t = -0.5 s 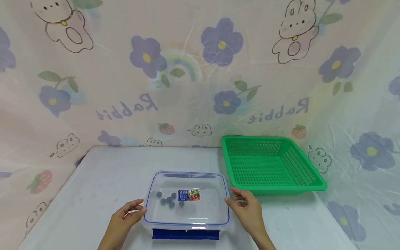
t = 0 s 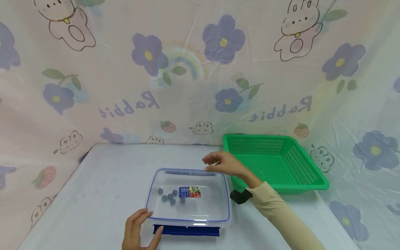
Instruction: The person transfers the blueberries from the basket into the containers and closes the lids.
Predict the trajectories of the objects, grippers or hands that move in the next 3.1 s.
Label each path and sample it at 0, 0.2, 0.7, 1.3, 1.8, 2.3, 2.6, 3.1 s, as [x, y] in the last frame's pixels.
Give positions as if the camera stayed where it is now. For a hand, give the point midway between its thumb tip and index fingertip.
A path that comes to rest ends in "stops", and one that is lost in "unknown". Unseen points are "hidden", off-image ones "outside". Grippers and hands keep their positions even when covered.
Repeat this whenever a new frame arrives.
left hand: [160, 219] [191, 229] [206, 237] [207, 239] [206, 237] [201, 230] [199, 228] [199, 227]
right hand: [206, 167] [199, 164] [194, 171] [196, 172] [197, 170] [199, 172] stops

